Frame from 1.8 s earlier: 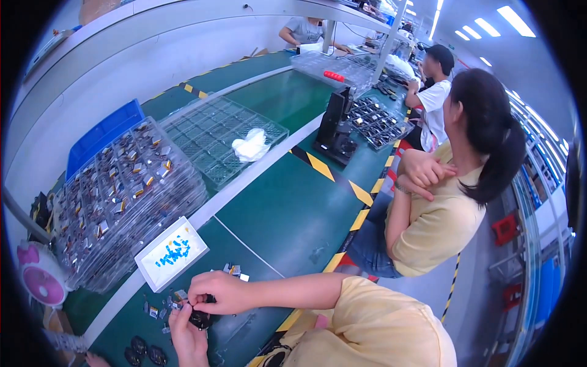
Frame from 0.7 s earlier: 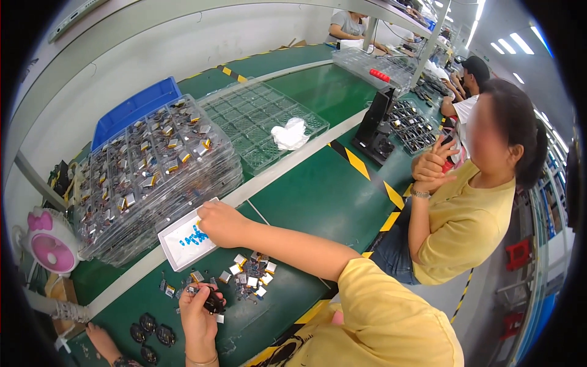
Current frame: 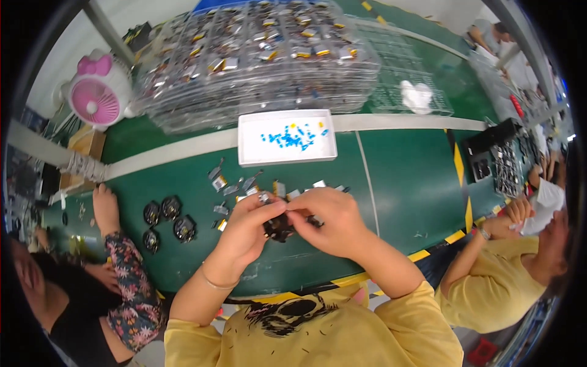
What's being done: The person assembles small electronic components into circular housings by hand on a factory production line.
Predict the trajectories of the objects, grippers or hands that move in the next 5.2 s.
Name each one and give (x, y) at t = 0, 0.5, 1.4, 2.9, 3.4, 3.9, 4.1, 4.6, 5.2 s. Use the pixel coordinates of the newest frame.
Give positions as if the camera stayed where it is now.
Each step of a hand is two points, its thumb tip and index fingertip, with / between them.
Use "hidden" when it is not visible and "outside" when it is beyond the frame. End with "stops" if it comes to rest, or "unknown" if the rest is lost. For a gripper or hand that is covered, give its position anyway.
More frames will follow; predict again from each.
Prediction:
black circular housing: (279, 226) (282, 214) (286, 216) (384, 198) (384, 198) (384, 198) (384, 198) hidden hidden
black circular housing: (171, 207) (171, 207) (171, 207) (171, 207) (171, 207) (171, 207) (174, 208) (282, 201) (294, 220)
small circuit board with battery: (266, 198) (303, 197) (313, 196) hidden hidden hidden hidden hidden hidden
small circuit board with battery: (217, 177) (217, 177) (217, 177) (217, 177) (233, 157) (307, 206) (315, 193) (334, 195) (325, 220)
left hand: (277, 200)/(279, 196) (285, 214)/(292, 191) (292, 222)/(299, 191) (210, 171)/(211, 158) (234, 166)/(231, 164) (198, 215)/(191, 203) (172, 214)/(161, 202) (278, 202)/(285, 186) (289, 221)/(297, 200)
right hand: (296, 214)/(294, 208) (307, 212)/(309, 205) (307, 208)/(314, 201) (426, 167)/(426, 165) (326, 197)/(328, 175) (308, 208)/(309, 203) (311, 197)/(315, 189) (326, 201)/(328, 190) (309, 223)/(319, 218)

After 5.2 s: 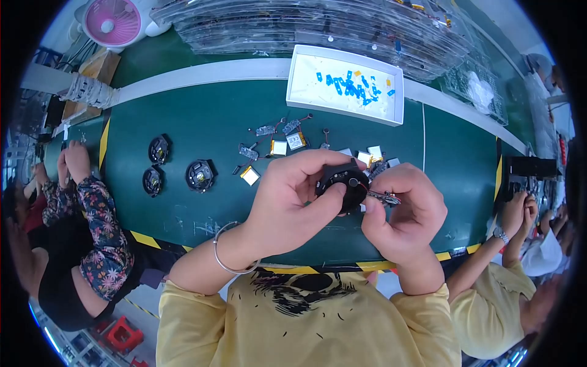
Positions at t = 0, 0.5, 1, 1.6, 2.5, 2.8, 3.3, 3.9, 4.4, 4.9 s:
black circular housing: (343, 188) (337, 188) (329, 180) (329, 180) (331, 214) (327, 204) (340, 195) (330, 198) (306, 170) (316, 185)
small circuit board with battery: (383, 198) (375, 201) (368, 170) (365, 162) (350, 191) (345, 175) (330, 155) (325, 157) (290, 133) (304, 141)
left hand: (336, 187)/(355, 162) (342, 189)/(354, 172) (336, 171)/(347, 160) (331, 179)/(345, 165) (354, 209)/(356, 203) (343, 184)/(342, 194) (337, 165)/(349, 159) (333, 168)/(341, 164) (309, 141)/(309, 141) (326, 147)/(331, 148)
right hand: (364, 197)/(381, 195) (360, 199)/(371, 196) (360, 181)/(363, 165) (357, 181)/(362, 168) (361, 185)/(361, 179) (362, 194)/(355, 184) (353, 174)/(354, 162) (356, 179)/(357, 177) (340, 85)/(337, 82) (344, 167)/(346, 155)

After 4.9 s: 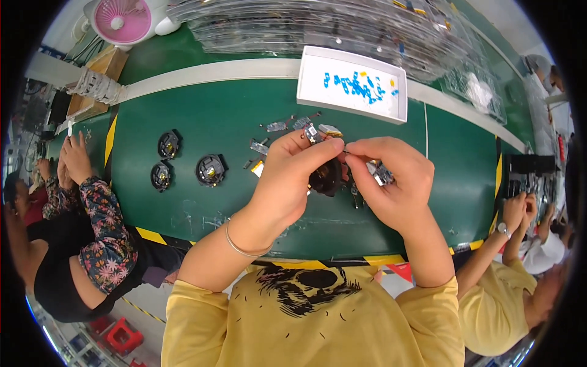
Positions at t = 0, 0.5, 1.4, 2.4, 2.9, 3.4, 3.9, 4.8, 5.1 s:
black circular housing: (326, 176) (345, 177) (349, 188) (374, 204) (474, 184) stops
small circuit board with battery: (314, 135) (368, 152) (376, 167) (385, 191) (482, 175) stops
small circuit board with battery: (259, 155) (259, 155) (259, 155) (259, 155) (262, 165) (266, 177) (330, 212) (390, 116) (391, 114)
left hand: (335, 140)/(339, 142) (342, 170)/(357, 141) (348, 187)/(356, 157) (366, 214)/(374, 196) (246, 162)/(246, 154) (249, 181)/(241, 176) (287, 233)/(289, 211) (381, 274)/(398, 242) (378, 285)/(396, 263)
right hand: (352, 160)/(354, 147) (381, 172)/(387, 159) (367, 181)/(371, 172) (394, 202)/(400, 196) (480, 190)/(486, 185) (298, 227)/(295, 214) (336, 209)/(332, 197) (389, 122)/(393, 115) (390, 124)/(391, 111)

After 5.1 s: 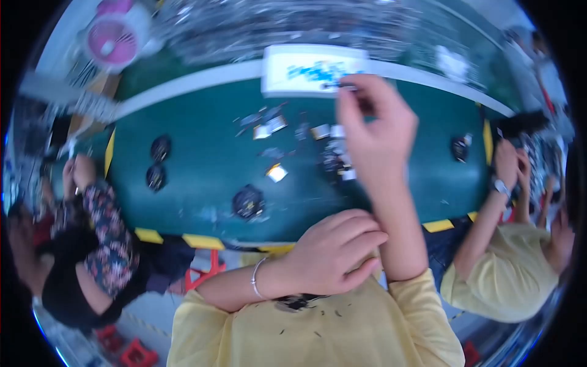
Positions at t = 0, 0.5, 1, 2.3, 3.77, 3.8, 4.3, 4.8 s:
black circular housing: (248, 203) (246, 204) (294, 147) (294, 156) (277, 201) (275, 203) (258, 199) (221, 163)
small circuit board with battery: (344, 86) (319, 150) (354, 155) (324, 163) (281, 171) (279, 170) (247, 162) (213, 135)
left hand: (366, 253)/(379, 227) (250, 217)/(239, 193) (302, 153)/(305, 140) (307, 154)/(311, 146) (295, 192)/(300, 191) (293, 188)/(300, 186) (275, 183)/(279, 174) (239, 151)/(243, 152)
right hand: (344, 94)/(343, 83) (324, 154)/(323, 139) (343, 159)/(348, 152) (323, 164)/(327, 153) (304, 195)/(307, 186) (302, 196)/(304, 188) (291, 177)/(288, 174) (306, 79)/(300, 75)

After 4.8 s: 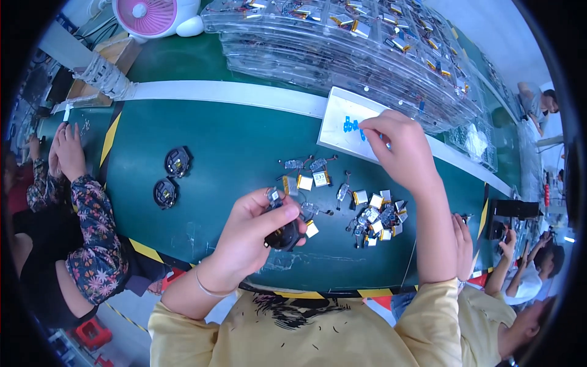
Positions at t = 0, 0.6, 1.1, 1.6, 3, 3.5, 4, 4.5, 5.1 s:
black circular housing: (283, 229) (348, 247) (350, 258) (345, 256) (456, 223) stops
black circular housing: (178, 161) (178, 161) (178, 161) (178, 161) (178, 161) (178, 161) (175, 156) (279, 176) (342, 223)
black circular housing: (165, 193) (165, 193) (165, 193) (165, 193) (165, 193) (165, 193) (211, 199) (273, 206) (287, 214)
small circuit board with battery: (279, 193) (371, 224) (377, 241) (369, 234) hidden (462, 227) stops
small circuit board with battery: (299, 172) (299, 172) (299, 172) (299, 172) (293, 164) (376, 240) (365, 244) (375, 237) (387, 238)
left hand: (293, 207)/(294, 207) (347, 245)/(362, 223) (354, 270)/(365, 240) (349, 265)/(356, 235) (276, 164)/(278, 162) (361, 236)/(367, 232) (175, 159)/(164, 146) (281, 178)/(275, 162) (348, 223)/(355, 210)
right hand: (368, 138)/(362, 131) (376, 243)/(382, 235) (369, 259)/(378, 256) (358, 258)/(363, 249) (468, 225)/(475, 222) (366, 238)/(372, 226) (371, 245)/(371, 238) (369, 238)/(373, 226) (382, 237)/(389, 227)

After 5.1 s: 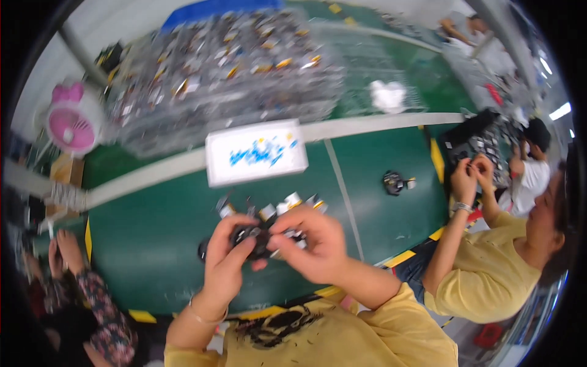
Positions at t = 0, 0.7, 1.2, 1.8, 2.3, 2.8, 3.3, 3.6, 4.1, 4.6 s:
black circular housing: (250, 241) (260, 246) (260, 247) (254, 243) (259, 249) (259, 248) (255, 255) (255, 255) (250, 252) (253, 250)
small circuit board with battery: (289, 239) (285, 253) (285, 253) (271, 244) (271, 241) (267, 242) (269, 248) (261, 239) stops
left hand: (252, 240)/(254, 227) (259, 246)/(263, 226) (263, 251)/(269, 231) (258, 240)/(259, 233) (257, 245)/(265, 233) (258, 246)/(262, 238) (268, 248)/(264, 240) (268, 242)/(263, 246) (269, 249)/(264, 250) (268, 247)/(259, 249)
right hand: (278, 240)/(276, 230) (281, 248)/(281, 247) (282, 248)/(280, 247) (272, 248)/(268, 233) (280, 241)/(275, 225) (282, 242)/(274, 227) (287, 236)/(281, 228) (284, 244)/(277, 236) (276, 237)/(262, 229) (279, 236)/(270, 229)

